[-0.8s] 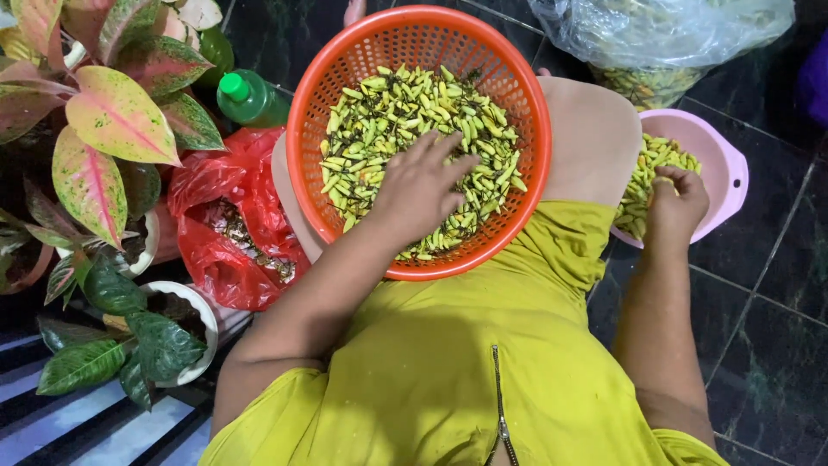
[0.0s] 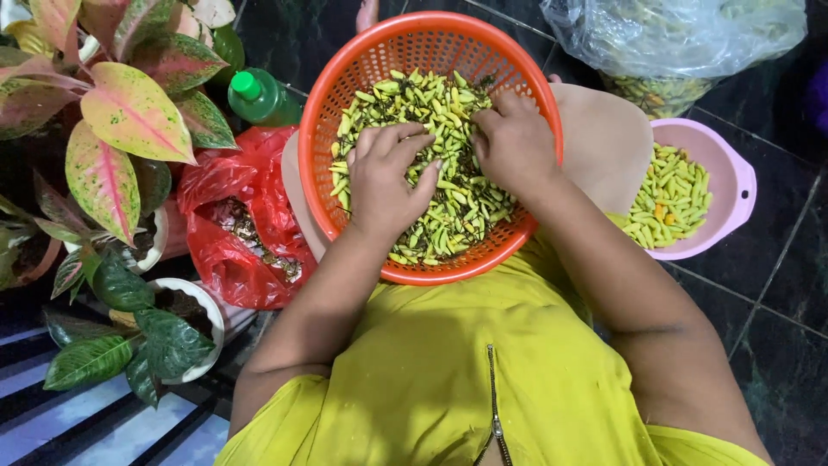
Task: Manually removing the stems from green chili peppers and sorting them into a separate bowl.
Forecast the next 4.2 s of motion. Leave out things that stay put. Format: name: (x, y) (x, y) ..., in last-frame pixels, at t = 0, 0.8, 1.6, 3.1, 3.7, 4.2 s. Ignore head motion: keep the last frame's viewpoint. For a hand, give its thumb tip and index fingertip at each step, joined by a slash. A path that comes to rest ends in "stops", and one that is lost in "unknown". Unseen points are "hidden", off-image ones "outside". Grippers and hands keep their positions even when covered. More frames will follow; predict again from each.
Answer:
left hand: (433, 165)/(432, 142) (446, 164)/(446, 163) (458, 178)/(460, 176) (456, 192)/(448, 177) (454, 171)/(455, 160) (458, 186)/(461, 184)
right hand: (478, 138)/(476, 121) (481, 193)/(479, 180) (477, 188)/(479, 173) (467, 175)/(464, 169) (462, 187)/(458, 190) (469, 205)/(470, 218)

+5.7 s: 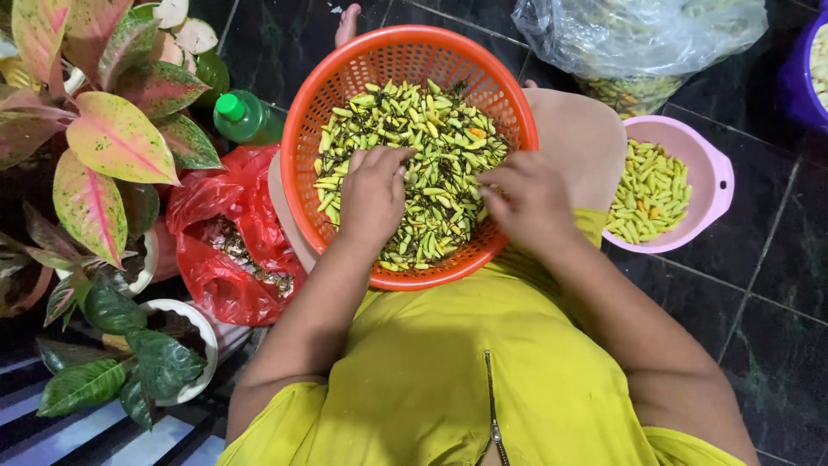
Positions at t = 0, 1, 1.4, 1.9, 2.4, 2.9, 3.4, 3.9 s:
small green chili pepper: hidden hidden hidden hidden (426, 181) (440, 189) (444, 198) (477, 185)
left hand: (399, 167)/(413, 159) (398, 188)/(408, 185) (410, 190)/(414, 175) (411, 168)/(419, 170) (421, 182)/(422, 162) (430, 189)/(430, 166) (437, 192)/(438, 186) (428, 175)/(429, 176)
right hand: (486, 189)/(481, 179) (474, 193)/(473, 178) (466, 194)/(475, 185) (468, 190)/(468, 182) (457, 191)/(462, 181) (443, 197)/(446, 188) (444, 200)/(447, 197) (484, 190)/(487, 180)

